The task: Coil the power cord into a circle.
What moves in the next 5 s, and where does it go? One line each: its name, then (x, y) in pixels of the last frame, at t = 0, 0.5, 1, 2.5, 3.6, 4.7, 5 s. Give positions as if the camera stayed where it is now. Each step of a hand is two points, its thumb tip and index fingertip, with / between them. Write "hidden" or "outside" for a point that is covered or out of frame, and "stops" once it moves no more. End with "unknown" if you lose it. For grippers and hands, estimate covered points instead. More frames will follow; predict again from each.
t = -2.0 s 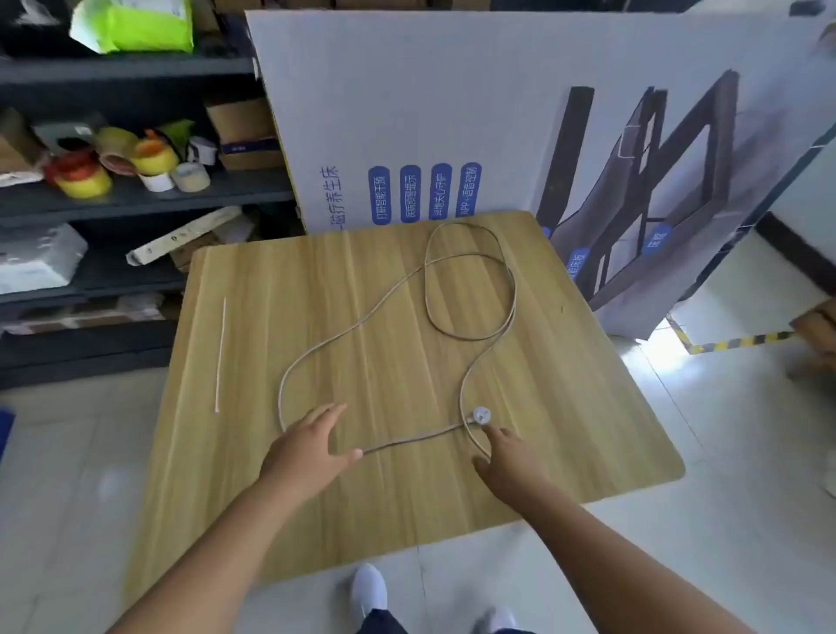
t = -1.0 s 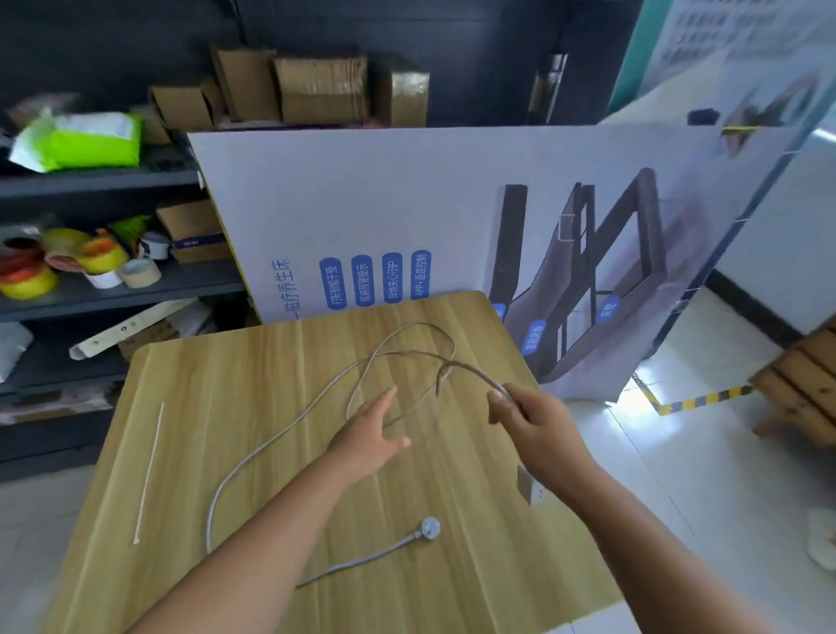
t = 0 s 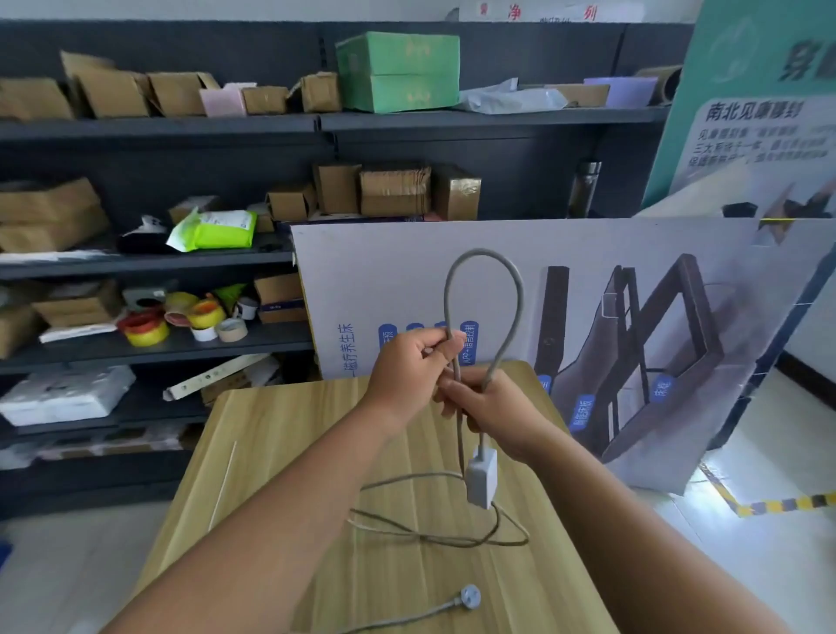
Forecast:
gray power cord: (461, 438) (460, 374) (516, 411) (535, 347) (472, 375) (576, 371) (542, 381)
left hand: (460, 334)/(466, 336) (469, 475)/(454, 441) (427, 443)/(425, 450) (416, 437)/(392, 393) (432, 316)/(435, 337) (369, 359)/(379, 360) (446, 350)/(460, 334)
right hand: (441, 382)/(437, 402) (508, 203)/(492, 237) (635, 189)/(633, 213) (492, 282)/(505, 311) (434, 387)/(443, 391) (535, 342)/(541, 370) (520, 344)/(517, 361)

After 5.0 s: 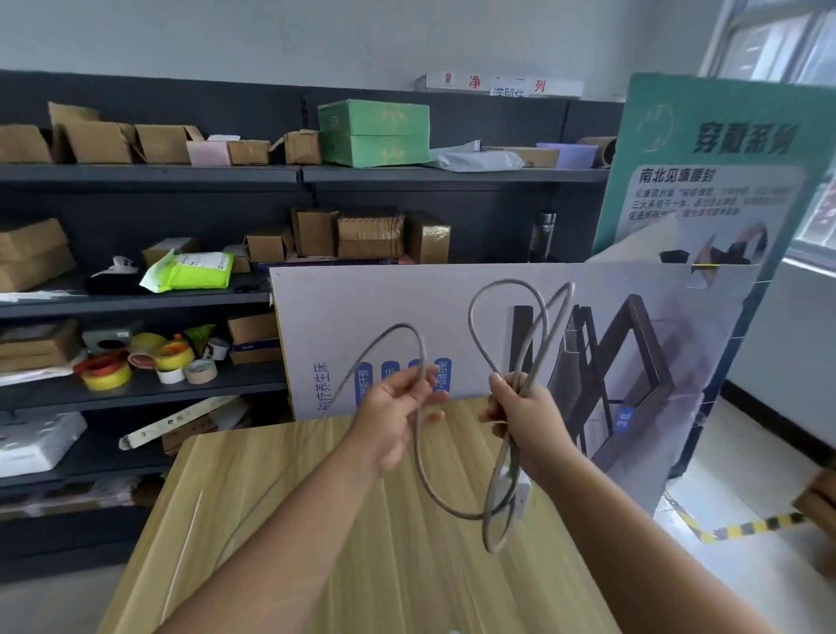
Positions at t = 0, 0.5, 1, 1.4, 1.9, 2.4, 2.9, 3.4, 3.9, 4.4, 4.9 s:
gray power cord: (513, 412) (456, 433) (508, 387) (521, 378) (450, 425) (443, 411) (519, 349) (494, 391) (443, 403) (461, 411) (478, 387)
left hand: (426, 384)/(439, 370) (444, 429)/(435, 407) (377, 430)/(383, 421) (381, 457)/(392, 438) (419, 409)/(434, 399) (346, 519)/(370, 487) (314, 584)/(321, 594) (364, 441)/(374, 435) (420, 351)/(440, 333) (404, 357)/(417, 353) (480, 523)/(476, 490)
right hand: (492, 377)/(491, 393) (433, 393)/(428, 404) (470, 365)/(468, 381) (488, 363)/(487, 373) (419, 411)/(416, 420) (416, 382)/(426, 403) (493, 316)/(497, 329) (463, 377)/(471, 392) (412, 399)/(417, 397) (430, 388)/(441, 417) (458, 354)/(459, 375)

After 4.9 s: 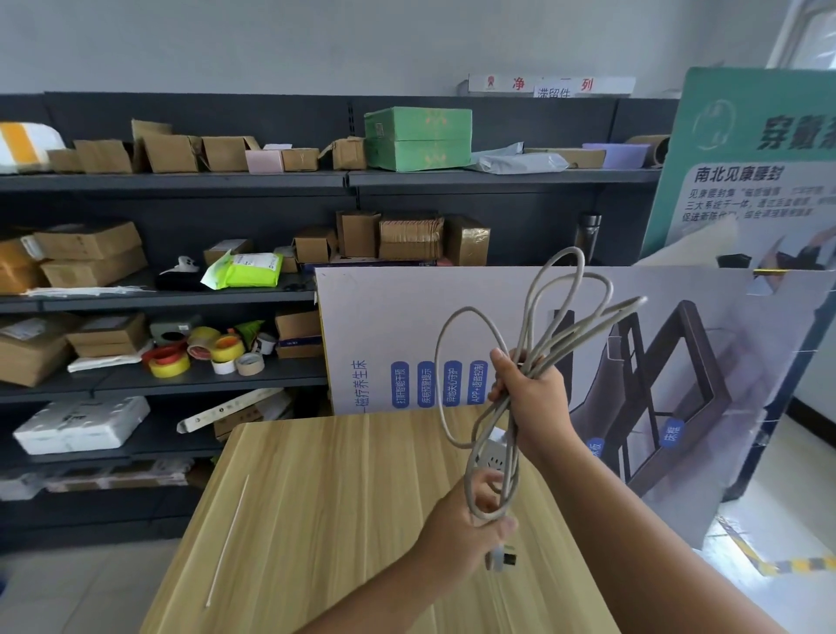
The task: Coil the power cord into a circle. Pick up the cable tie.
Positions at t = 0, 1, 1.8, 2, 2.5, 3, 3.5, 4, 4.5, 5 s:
gray power cord: (516, 386) (498, 388) (470, 411) (472, 416) (493, 421) (435, 464) (382, 502) (367, 495) (354, 460) (403, 436)
white cable tie: (227, 540) (227, 540) (227, 540) (227, 540) (227, 540) (227, 540) (215, 503) (240, 482) (357, 376) (434, 388)
left hand: (515, 520)/(512, 488) (399, 394)/(408, 406) (440, 434)/(440, 368) (449, 428)/(449, 374) (391, 456)/(394, 445) (253, 584)/(265, 583) (210, 597)/(198, 602) (230, 577)/(232, 577) (331, 429)/(340, 428) (366, 410)/(393, 416)
right hand: (497, 352)/(497, 373) (461, 373)/(480, 391) (441, 387)/(447, 396) (453, 382)/(449, 392) (464, 405)/(475, 411) (409, 457)/(419, 465) (362, 495)/(370, 508) (348, 484)/(351, 493) (327, 455)/(326, 438) (377, 429)/(370, 402)

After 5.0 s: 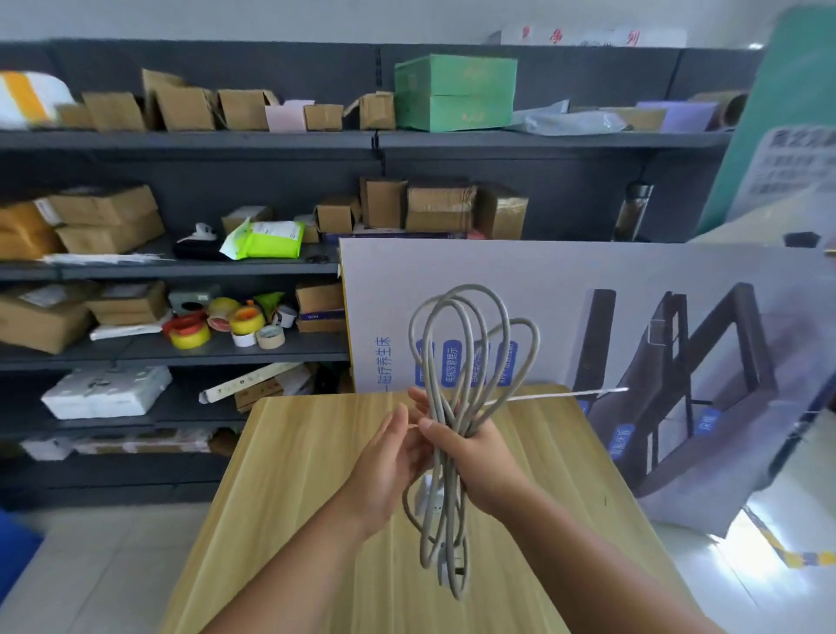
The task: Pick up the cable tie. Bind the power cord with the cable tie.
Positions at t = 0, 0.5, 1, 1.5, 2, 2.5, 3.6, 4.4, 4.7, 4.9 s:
gray power cord: (453, 434) (461, 454) (413, 425) (427, 424) (421, 408) (419, 398) (428, 411) (437, 409) (448, 418) (448, 416)
white cable tie: (522, 397) (542, 399) (593, 368) (589, 366) (560, 386) (564, 370) (560, 393) (616, 416) (580, 387) (537, 393)
left hand: (413, 405)/(439, 410) (489, 501)/(500, 430) (444, 415)/(437, 428) (460, 415)/(458, 424) (451, 397)/(454, 404) (448, 388)/(454, 398) (469, 402)/(458, 396) (474, 409)/(466, 386) (487, 423)/(481, 410) (487, 417)/(485, 411)
right hand: (424, 425)/(415, 395) (436, 432)/(429, 409) (504, 401)/(474, 392) (497, 394)/(498, 374) (480, 392)/(476, 374) (483, 395)/(473, 381) (484, 373)/(462, 373) (520, 371)/(502, 365) (468, 374)/(468, 385) (462, 384)/(439, 391)

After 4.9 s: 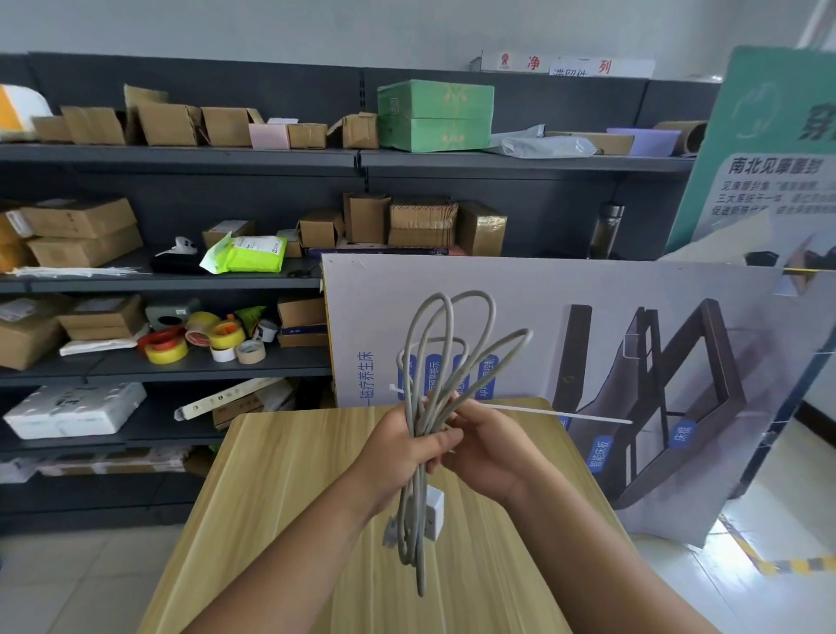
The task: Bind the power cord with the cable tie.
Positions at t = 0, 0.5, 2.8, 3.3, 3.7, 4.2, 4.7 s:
gray power cord: (423, 431) (423, 436) hidden (401, 416) (398, 413) (394, 409) (394, 407)
white cable tie: (512, 408) (495, 404) (446, 413) (415, 411) (414, 403) (428, 395) (447, 387)
left hand: (462, 433)/(459, 427) (461, 446)/(454, 377) unknown
right hand: (438, 400)/(416, 406) (427, 428)/(412, 429) (363, 431)/(351, 420) (433, 416)/(425, 408) (433, 406)/(429, 407) (441, 407)/(441, 400) (529, 383)/(514, 370)

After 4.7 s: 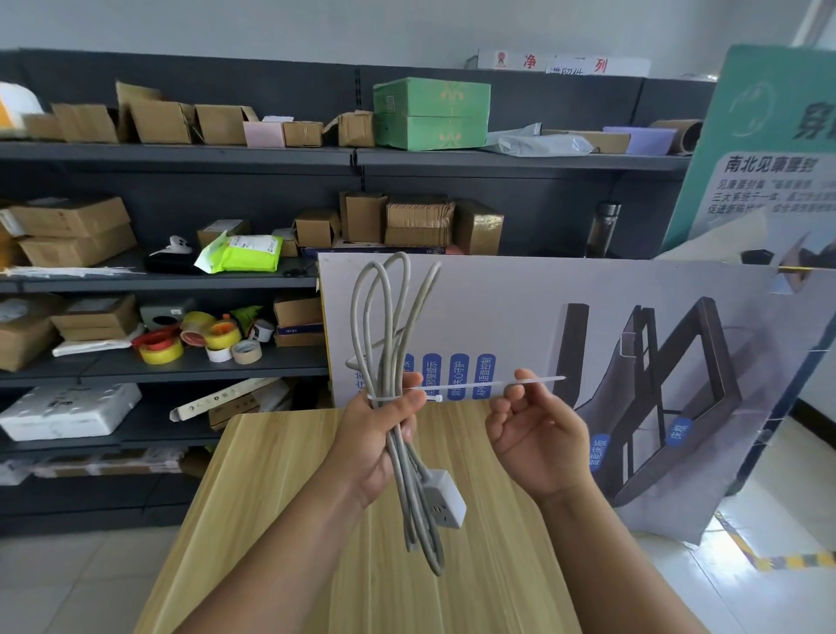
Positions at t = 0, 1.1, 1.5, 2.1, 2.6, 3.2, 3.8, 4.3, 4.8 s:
gray power cord: (391, 408) (387, 433) (391, 438) (396, 442) (404, 436) (395, 413) (391, 398) (387, 387) (390, 376)
white cable tie: (444, 387) (417, 401) (423, 405) (430, 408) (435, 410) (431, 400) (431, 381) (427, 364) (427, 375)
left hand: (426, 397)/(419, 382) (406, 408)/(423, 389) (410, 410)/(428, 392) (420, 415)/(437, 393) (437, 410)/(441, 391) (435, 405)/(428, 380) (428, 393)/(418, 371) (424, 379)/(411, 355) (428, 379)/(398, 336)
right hand: (527, 383)/(512, 370) (427, 398)/(446, 403) (437, 404)/(454, 408) (445, 407)/(463, 410) (446, 408)/(461, 416) (447, 397)/(446, 370) (442, 403)/(439, 409) (476, 377)/(479, 392) (460, 399)/(456, 407)

